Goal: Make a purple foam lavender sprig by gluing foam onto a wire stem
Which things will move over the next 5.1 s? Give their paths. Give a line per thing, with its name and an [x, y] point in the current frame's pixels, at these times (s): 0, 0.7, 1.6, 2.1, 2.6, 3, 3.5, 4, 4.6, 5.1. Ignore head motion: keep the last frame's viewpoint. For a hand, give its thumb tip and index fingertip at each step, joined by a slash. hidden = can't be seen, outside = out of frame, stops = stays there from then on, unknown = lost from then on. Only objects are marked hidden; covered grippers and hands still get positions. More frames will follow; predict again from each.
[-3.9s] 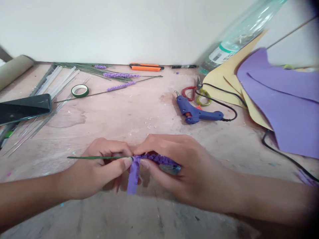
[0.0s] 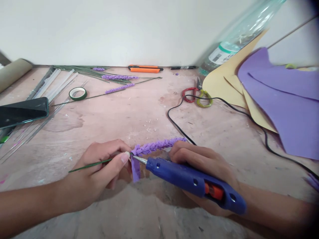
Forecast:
blue hot glue gun: [195, 182] [197, 184] [197, 190] [195, 190] [191, 189] [212, 187] [196, 125] stops
left hand: [130, 153]/[134, 170] [128, 152]/[131, 168] [128, 151]/[133, 165] [128, 151]/[132, 164] [129, 154]/[134, 164] [126, 153]/[130, 165] [123, 151]/[126, 165] [122, 146]/[125, 166] [125, 143]/[127, 173] [123, 144]/[128, 179]
right hand: [177, 177]/[178, 174] [179, 180]/[181, 175] [180, 191]/[183, 181] [184, 194]/[185, 181] [176, 187]/[182, 182] [193, 189]/[201, 184] [201, 122]/[183, 115] [134, 153]/[125, 161] [136, 150]/[131, 159] [136, 157]/[132, 163]

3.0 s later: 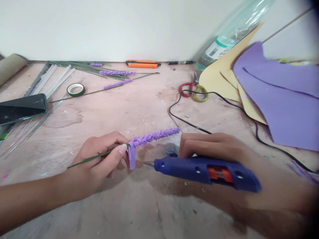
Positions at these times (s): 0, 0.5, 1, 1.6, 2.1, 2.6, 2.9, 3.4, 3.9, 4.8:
purple foam lavender sprig on green wire stem: [131, 144] [130, 143] [130, 142] [131, 143] [130, 146] [130, 145] [129, 145] [127, 147] [130, 150] [130, 153]
blue hot glue gun: [205, 172] [192, 117] [194, 115] stops
left hand: [126, 145]/[131, 157] [123, 143]/[126, 156] [122, 138]/[125, 157] [125, 135]/[128, 164] [124, 137]/[128, 169] [138, 170]/[136, 168] [135, 167]/[131, 169] [134, 167]/[129, 173] [133, 168]/[127, 175] [135, 163]/[129, 174]
right hand: [188, 176]/[196, 171] [198, 115]/[181, 109] [134, 145]/[125, 153] [136, 142]/[132, 151] [136, 148]/[132, 154] [140, 146]/[132, 152] [140, 145]/[134, 154] [142, 148]/[134, 158] [136, 150]/[130, 152] [144, 156]/[140, 165]

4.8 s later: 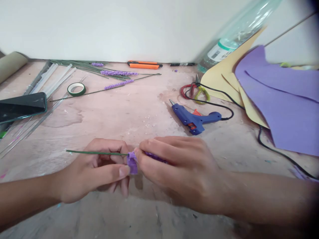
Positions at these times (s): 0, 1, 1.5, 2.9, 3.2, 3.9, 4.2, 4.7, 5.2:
purple foam lavender sprig on green wire stem: [130, 155] [130, 151] [128, 153] [148, 117] [143, 128] [135, 144] stops
blue hot glue gun: [193, 119] [193, 119] [193, 119] [193, 119] [193, 119] [194, 119] [220, 94] [179, 173] [174, 171]
left hand: [135, 165]/[128, 176] [136, 160]/[128, 169] [133, 151]/[126, 164] outside [112, 177]/[87, 196] [123, 150]/[127, 148] [123, 149]/[125, 149] [123, 147]/[122, 152] [123, 146]/[124, 151]
right hand: [144, 159]/[140, 167] [139, 149]/[138, 153] [142, 156]/[137, 158] [157, 117]/[157, 119] [149, 128]/[147, 128] [198, 115]/[188, 113] [209, 110]/[205, 102] [176, 178]/[167, 161] [165, 171]/[167, 163]

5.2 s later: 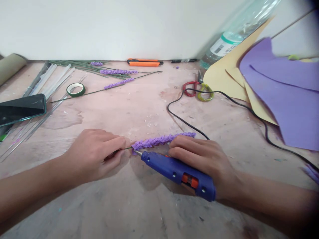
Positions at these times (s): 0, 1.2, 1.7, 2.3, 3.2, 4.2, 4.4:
purple foam lavender sprig on green wire stem: [135, 146] [134, 146] [137, 153] [136, 136] [135, 155] [135, 161] [139, 158]
blue hot glue gun: [178, 173] [221, 120] [200, 105] stops
left hand: [124, 147]/[126, 152] [125, 148]/[116, 155] [126, 150]/[123, 152] [127, 154]/[129, 157] [136, 161]/[133, 167] [131, 153]/[124, 176] [140, 166]/[137, 171]
right hand: [169, 172]/[171, 164] [213, 123]/[210, 122] [185, 124]/[173, 120] [148, 134]/[157, 150] [139, 152]/[136, 162] [146, 162]/[146, 172] [149, 162]/[151, 171]

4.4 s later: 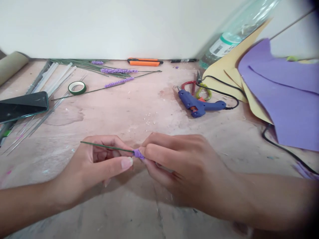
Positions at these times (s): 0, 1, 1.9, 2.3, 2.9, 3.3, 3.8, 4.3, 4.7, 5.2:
purple foam lavender sprig on green wire stem: [137, 153] [132, 158] [136, 161] [134, 164] [130, 140] [133, 150] [135, 155] [135, 155] [136, 158] [139, 157]
left hand: [138, 159]/[135, 165] [133, 162]/[119, 169] [136, 160]/[126, 159] [135, 164]/[135, 165] [127, 143]/[125, 149] [132, 152]/[128, 156] [136, 155]/[128, 157] [126, 160]/[137, 152] [126, 161]/[139, 163] [129, 164]/[150, 160]
right hand: [146, 157]/[148, 165] [136, 166]/[132, 166] [140, 154]/[146, 181] [131, 162]/[155, 185] [141, 142]/[131, 142] [134, 155]/[132, 152] [138, 158]/[133, 158] [138, 158]/[136, 147] [137, 157]/[138, 155] [146, 162]/[143, 172]

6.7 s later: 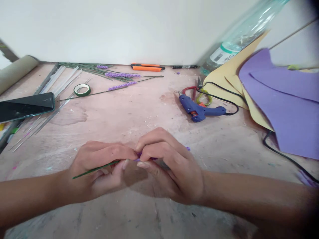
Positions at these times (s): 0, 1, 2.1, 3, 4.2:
purple foam lavender sprig on green wire stem: [138, 158] [136, 159] [135, 155] [129, 137] [144, 119]
left hand: [129, 162]/[138, 162] [130, 160]/[136, 165] [134, 161]/[129, 161] [121, 139]/[117, 158] [114, 113]/[122, 110]
right hand: [141, 162]/[142, 165] [137, 163]/[141, 167] [141, 157]/[139, 164] [142, 152]/[144, 139] [155, 119]/[152, 122]

